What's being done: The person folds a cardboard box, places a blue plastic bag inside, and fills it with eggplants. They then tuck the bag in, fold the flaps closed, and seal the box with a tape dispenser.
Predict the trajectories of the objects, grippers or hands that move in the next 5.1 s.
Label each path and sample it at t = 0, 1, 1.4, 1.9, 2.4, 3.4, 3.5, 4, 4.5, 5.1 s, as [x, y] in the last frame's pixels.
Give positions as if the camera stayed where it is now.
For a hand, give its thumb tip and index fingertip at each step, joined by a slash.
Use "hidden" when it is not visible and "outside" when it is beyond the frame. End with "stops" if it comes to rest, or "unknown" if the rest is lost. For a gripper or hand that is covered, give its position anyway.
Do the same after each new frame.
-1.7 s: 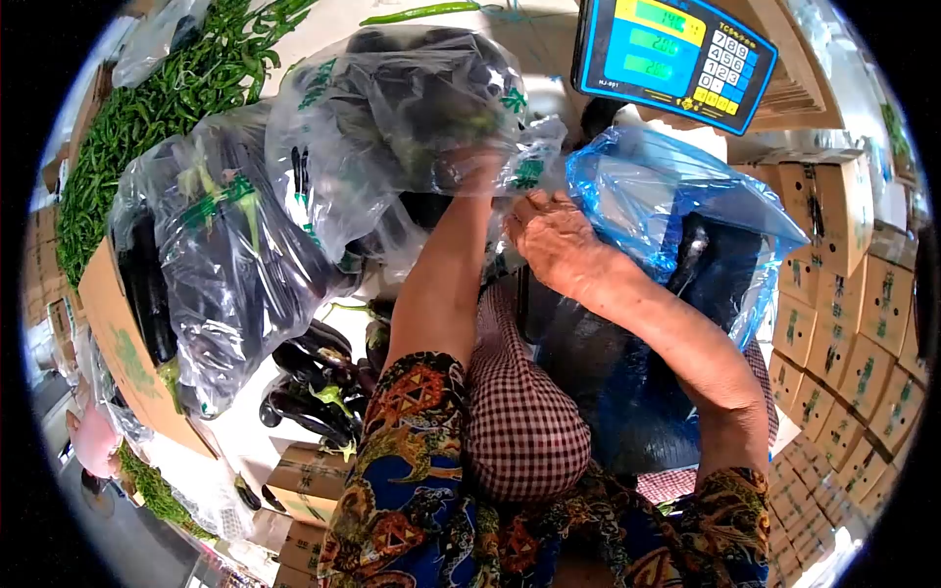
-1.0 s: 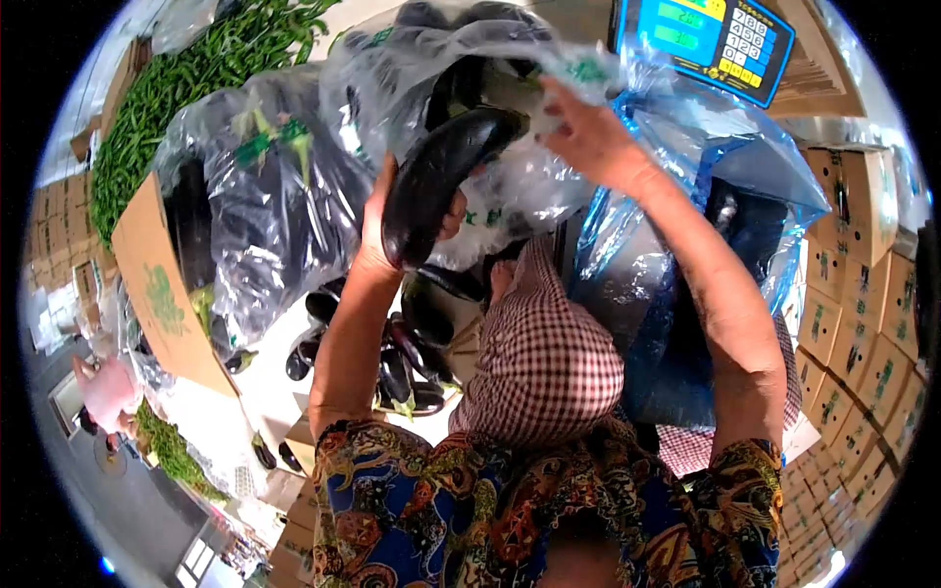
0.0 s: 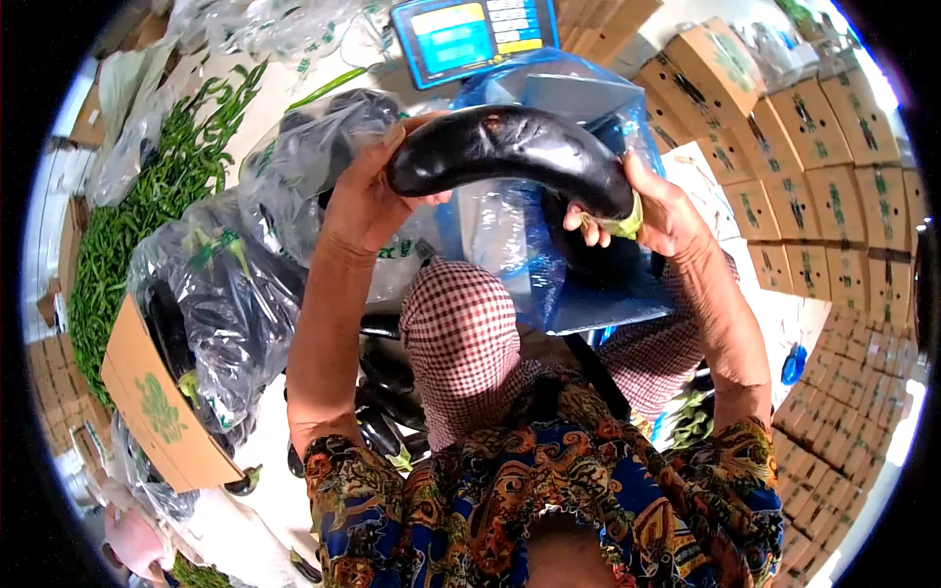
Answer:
curved eggplant with yellowish streaks: [515, 147] [424, 168] [253, 283] [229, 303] [520, 159] [314, 427] [321, 428] hidden hidden hidden
clear plastic bag with green print: [331, 184] [331, 184] [331, 184] [331, 184] [331, 184] [331, 184] [331, 184] [331, 184] [337, 166] [349, 194]
left hand: [385, 124]/[437, 116] [367, 129]/[365, 77] [198, 297]/[193, 220] [173, 248]/[215, 195] [503, 52]/[514, 48] [322, 429]/[312, 420] [334, 435]/[317, 424] [371, 176]/[376, 169] [393, 111]/[387, 115] [329, 138]/[353, 131]
right hand: [633, 151]/[563, 167] [579, 220]/[589, 169] [538, 231]/[528, 209] [542, 258]/[527, 235] [574, 210]/[537, 163] [525, 233]/[512, 221] [517, 227]/[513, 220] [410, 166]/[379, 141] [388, 115]/[392, 117] [388, 57]/[392, 67]

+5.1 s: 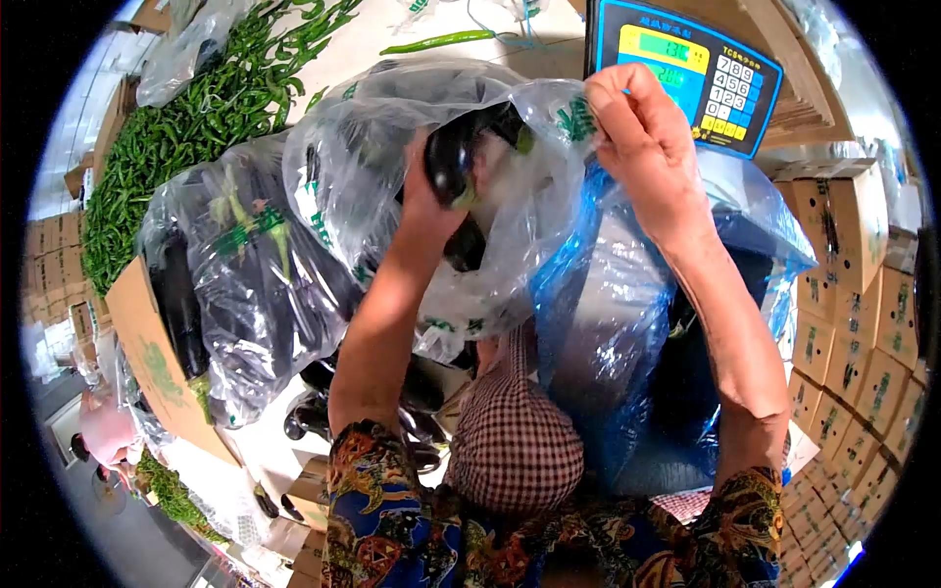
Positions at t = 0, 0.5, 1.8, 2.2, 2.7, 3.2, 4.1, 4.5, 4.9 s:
plump dark eggplant: [459, 150] [510, 344] [688, 327] [690, 296] [704, 287] stops
purple eggplant with a star-shaped scar: hidden hidden hidden hidden hidden hidden [425, 225] [627, 385] [787, 429]
clear plastic bag with green print: [434, 184] [410, 139] [410, 139] [410, 139] [410, 139] [420, 156] [437, 205] [417, 180] [417, 180]
left hand: [440, 142]/[474, 136] [447, 481]/[502, 309] [548, 307]/[555, 282] [524, 298]/[526, 280] [502, 186]/[501, 177] [495, 166]/[487, 155] [371, 270]/[410, 262] [522, 441]/[536, 298] [717, 406]/[738, 301]
right hand: [597, 91]/[595, 110] [719, 268]/[708, 188] [675, 341]/[713, 301] [636, 313]/[686, 271] [594, 293]/[630, 225] [546, 262]/[556, 253] [587, 180]/[583, 185] [687, 405]/[664, 274] [802, 405]/[802, 360]

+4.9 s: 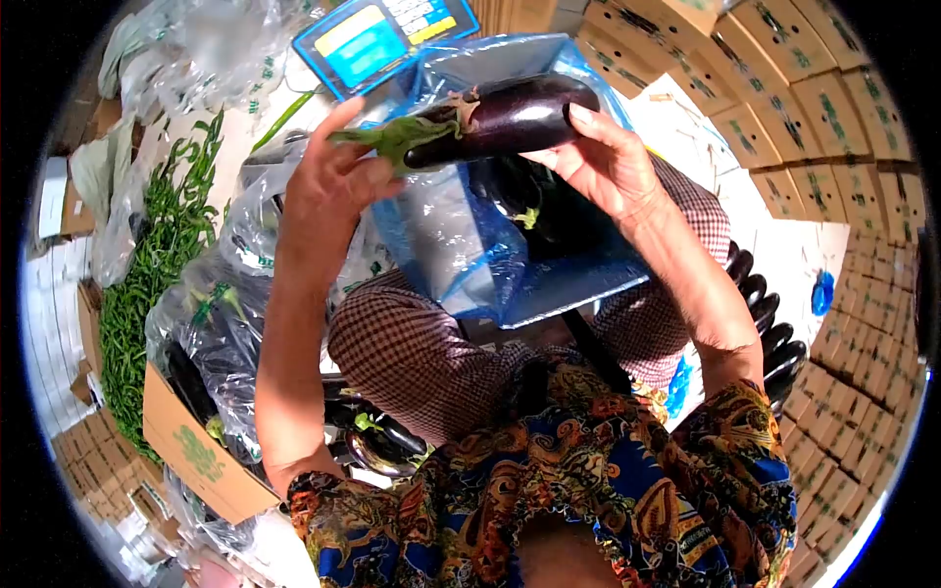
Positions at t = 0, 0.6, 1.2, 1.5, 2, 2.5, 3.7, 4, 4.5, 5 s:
purple eggplant with a star-shaped scar: [493, 122] [574, 124] [542, 199] [537, 194] stops
long eggplant with a yellow patch at the tip: hidden hidden hidden hidden hidden hidden [307, 249] [272, 303] [676, 138] [780, 269]
left hand: [389, 163]/[366, 108] [481, 108]/[479, 74] [528, 138]/[514, 145] [541, 160]/[514, 173] [538, 166]/[512, 148] [392, 191]/[394, 210] [285, 288]/[308, 287] [244, 397]/[265, 354] [660, 313]/[582, 184] [677, 327]/[685, 302]
right hand: [571, 110]/[541, 87] [617, 175]/[614, 99] [596, 232]/[593, 213] [589, 247]/[584, 222] [575, 254]/[568, 229] [547, 257]/[537, 235] [499, 261]/[478, 237] [496, 272]/[477, 243] [664, 260]/[651, 131] [768, 293]/[772, 266]

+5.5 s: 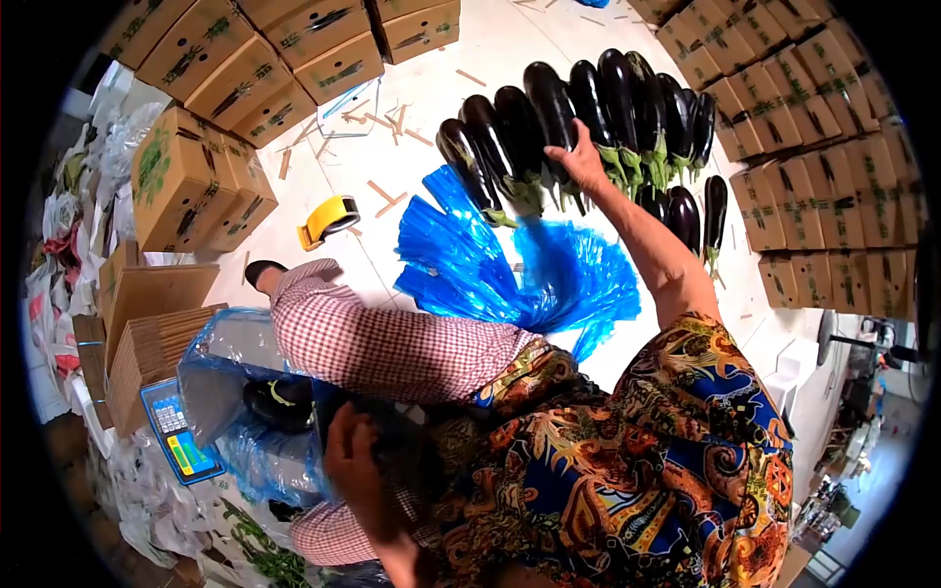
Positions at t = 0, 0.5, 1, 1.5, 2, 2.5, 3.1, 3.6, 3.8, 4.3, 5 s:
long eggplant with a yellow patch at the tip: [554, 121] [572, 106] hidden hidden hidden hidden hidden hidden hidden hidden hidden
eggplant with a long tan scar: hidden hidden hidden hidden hidden hidden hidden [323, 587] outside [235, 574] [226, 473]
clear plastic bag with green print: [291, 514] [291, 514] [291, 514] [291, 514] [308, 509] [316, 484] [301, 499] [283, 516] stops
left hand: [357, 426]/[350, 407] [365, 430]/[354, 414] [287, 517]/[277, 503] [324, 528]/[307, 528] [381, 502]/[370, 491] [318, 479]/[311, 482] [321, 469]/[310, 472] outside outside [265, 576]/outside [257, 497]/[220, 480]
right hand: [547, 149]/[578, 120] [571, 138]/[588, 118] [506, 137]/[514, 119] [235, 425]/[232, 416] [285, 530]/[282, 530] [306, 515]/[299, 517] [256, 459]/[253, 454] [262, 462]/[261, 454] [266, 464]/[265, 457] [228, 470]/[252, 475] [205, 451]/[200, 435]

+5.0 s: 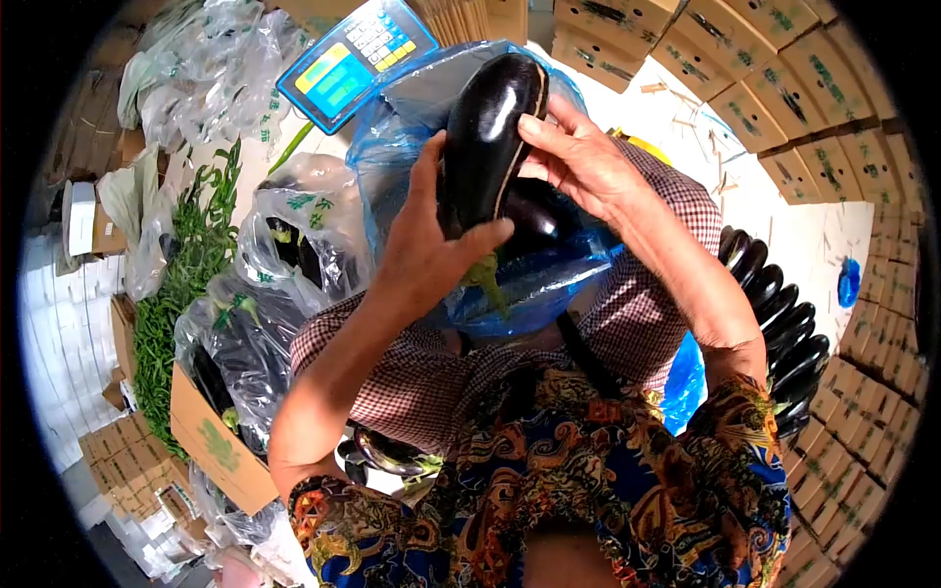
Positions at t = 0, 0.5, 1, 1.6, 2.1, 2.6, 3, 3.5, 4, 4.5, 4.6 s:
eggplant with a long tan scar: [488, 154] [440, 159] [494, 156] [504, 146] stops
glossy curved eggplant: hidden hidden hidden hidden hidden [308, 257] [308, 257] [308, 257] [319, 260] [267, 341] [259, 353]
left hand: [495, 222]/[446, 140] [424, 157]/[444, 165] [503, 156]/[517, 161] [535, 156]/[476, 140] [486, 188]/[473, 176] [295, 268]/[301, 261] [366, 268]/[367, 256] [324, 268]/[304, 259] [322, 263]/[302, 268] [248, 346]/[279, 319] [241, 360]/[270, 335]
right hand: [524, 116]/[507, 98] [526, 119]/[515, 117] [555, 155]/[560, 128] [549, 168]/[554, 143] [559, 136]/[559, 122] [532, 146]/[532, 135] [515, 157]/[513, 146] [504, 162]/[504, 156] [491, 172]/[489, 164] [486, 193]/[482, 182] [486, 195]/[482, 184]

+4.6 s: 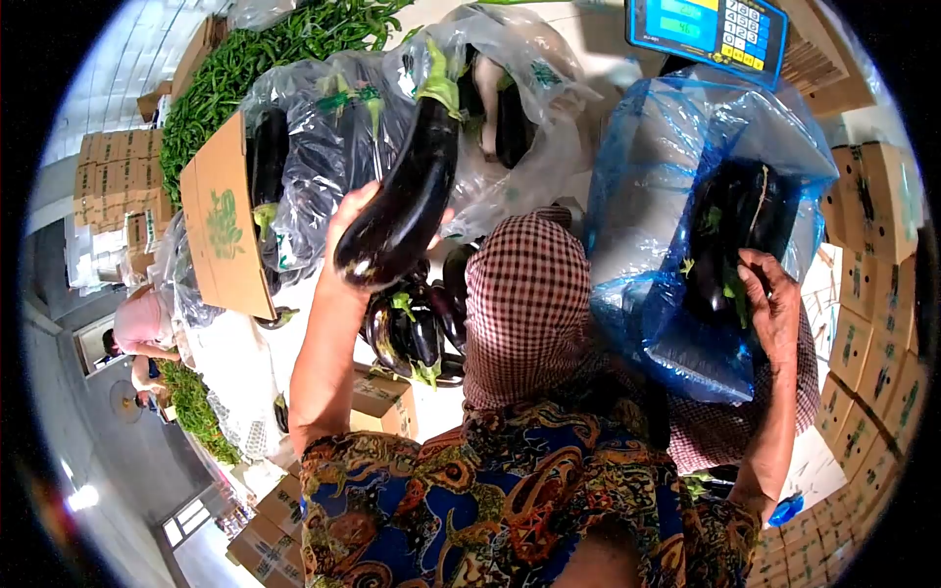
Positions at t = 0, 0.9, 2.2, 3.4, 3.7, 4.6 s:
glossy curved eggplant: [407, 191] [827, 257] [785, 302] [717, 267] [715, 264] [723, 257]
left hand: [371, 180]/[428, 176] [824, 202]/[822, 189] [819, 249]/[804, 222] [734, 241]/[729, 161] [736, 239]/[726, 161] [677, 109]/[635, 65]
right hand: [746, 271]/[746, 255] [800, 348]/[818, 244] [800, 345]/[777, 292] [702, 332]/[715, 302] [710, 335]/[718, 306] [788, 310]/[803, 292]

